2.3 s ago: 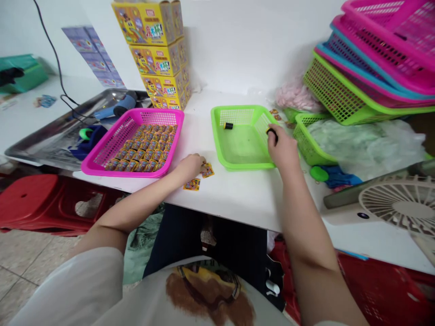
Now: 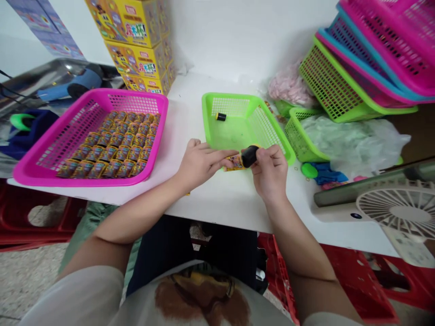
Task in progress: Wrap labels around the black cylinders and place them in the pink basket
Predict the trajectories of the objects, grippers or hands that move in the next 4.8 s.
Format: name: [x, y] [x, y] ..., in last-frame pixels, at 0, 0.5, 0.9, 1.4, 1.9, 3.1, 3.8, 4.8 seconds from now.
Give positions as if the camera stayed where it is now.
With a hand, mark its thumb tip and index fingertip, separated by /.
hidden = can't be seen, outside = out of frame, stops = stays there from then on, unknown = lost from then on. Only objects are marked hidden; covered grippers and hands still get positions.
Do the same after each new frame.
black cylinder with yellow cap: [249, 156] [244, 161] [243, 165] [242, 154] [227, 168] [221, 174] [209, 169] [157, 89]
yellow printed label sleeve: [233, 162] [228, 164] [226, 166] [230, 166] [224, 172] hidden [200, 173] hidden
green plastic basket: [243, 129] [243, 129] [243, 129] [243, 129] [243, 129] [243, 129] [243, 129] [254, 112]
left hand: [230, 160]/[232, 154] [239, 175]/[238, 144] [235, 179]/[220, 138] [237, 167]/[220, 125] [242, 182]/[239, 148] [236, 188]/[237, 148] [227, 183]/[216, 165] [163, 96]/[170, 76]
right hand: [259, 151]/[263, 160] [241, 170]/[252, 166] [244, 174]/[251, 176] [249, 165]/[247, 150] [221, 182]/[227, 161] [218, 184]/[216, 174] [221, 170]/[223, 156] [240, 164]/[233, 170]

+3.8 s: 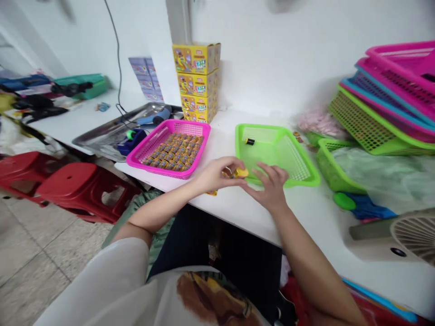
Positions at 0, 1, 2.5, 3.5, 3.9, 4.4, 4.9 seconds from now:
black cylinder with yellow cap: [236, 172] [208, 120] hidden hidden hidden hidden hidden
black cylinder with yellow cap: [249, 141] [249, 141] [253, 149] [263, 172] [261, 169] [290, 166] [269, 172]
yellow printed label sleeve: hidden [224, 177] [224, 177] [223, 177] [224, 177] [258, 170] [257, 181]
green plastic basket: [273, 155] [278, 138] [283, 155] [280, 153] stops
left hand: [249, 183]/[241, 171] [211, 124]/[218, 113] [250, 154]/[256, 141] [222, 175]/[222, 173] [222, 176]/[222, 176] [259, 172]/[259, 167] [258, 178]/[254, 167]
right hand: [245, 181]/[248, 170] [264, 180]/[256, 184] [266, 178]/[261, 174] [254, 174]/[259, 161] [254, 174]/[252, 161] [288, 166]/[294, 153] [277, 168]/[270, 163]

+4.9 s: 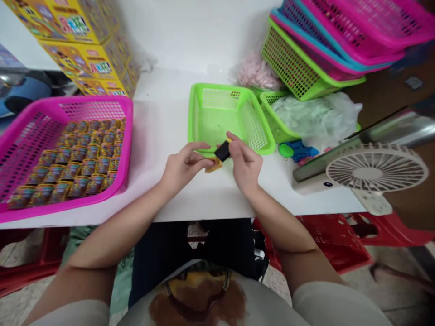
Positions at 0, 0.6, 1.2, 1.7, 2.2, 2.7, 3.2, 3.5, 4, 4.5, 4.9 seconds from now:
black cylinder with yellow cap: [223, 151] [228, 147] [215, 150] [212, 152] [213, 155] [206, 170] stops
yellow printed label sleeve: [213, 165] [213, 161] [204, 155] [200, 159] [205, 164] [205, 178] [202, 180] [201, 183] hidden hidden hidden
left hand: [214, 161]/[206, 148] [209, 157]/[208, 136] [214, 165]/[198, 123] [213, 165]/[203, 132] [215, 166]/[201, 124] [220, 170]/[222, 151] [218, 173]/[210, 138] [218, 179]/[213, 140] [216, 172]/[198, 142] [218, 176]/[202, 141] [219, 175]/[201, 144]
right hand: [231, 144]/[222, 139] [239, 139]/[226, 147] [217, 155]/[209, 138] [213, 156]/[211, 145] [215, 163]/[204, 147] [203, 180]/[198, 155] [202, 176]/[199, 161] [201, 181]/[198, 167] stops

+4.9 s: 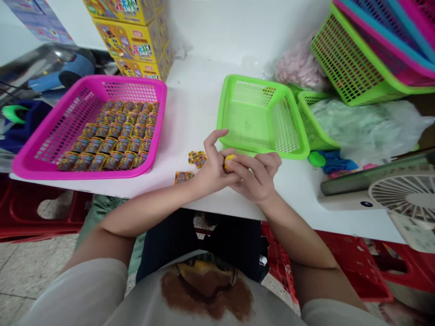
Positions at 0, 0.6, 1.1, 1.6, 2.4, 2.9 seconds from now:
black cylinder with yellow cap: [230, 164] [228, 170] [228, 167] [164, 129] hidden hidden
yellow printed label sleeve: hidden hidden [227, 167] [160, 131] hidden hidden
small pile of yellow labels: [197, 158] [197, 158] [197, 158] [197, 158] [197, 158] [191, 174]
left hand: [245, 172]/[233, 136] [245, 191]/[247, 139] [245, 181]/[238, 165] [178, 137]/[173, 127] [106, 110]/[112, 95] [194, 193]/[187, 169]
right hand: [224, 174]/[224, 162] [229, 180]/[221, 173] [227, 174]/[233, 166] [220, 172]/[228, 167] [212, 178]/[202, 172] [189, 163]/[181, 154]

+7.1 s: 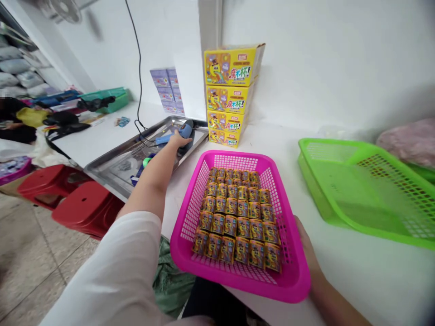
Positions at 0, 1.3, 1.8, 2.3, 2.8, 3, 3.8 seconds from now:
pink basket of labeled cylinders: [238, 220] [228, 232] stops
right hand: [275, 229]/[278, 218] [372, 262]/[374, 257] unknown

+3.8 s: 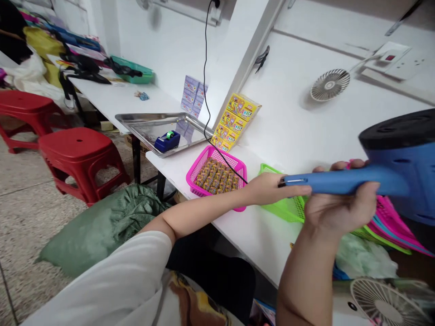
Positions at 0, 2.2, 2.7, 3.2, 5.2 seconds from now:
blue heat gun: [398, 172] outside [430, 179] [366, 124] [277, 152]
left hand: [316, 191]/[289, 197] [232, 171]/[238, 174] [240, 174]/[251, 173] [214, 165]/[220, 161] [176, 209]/[171, 207]
right hand: [374, 181]/[365, 168] [416, 172]/[405, 177] [361, 161]/[395, 162] [321, 145]/[335, 141] [263, 168]/[270, 168]

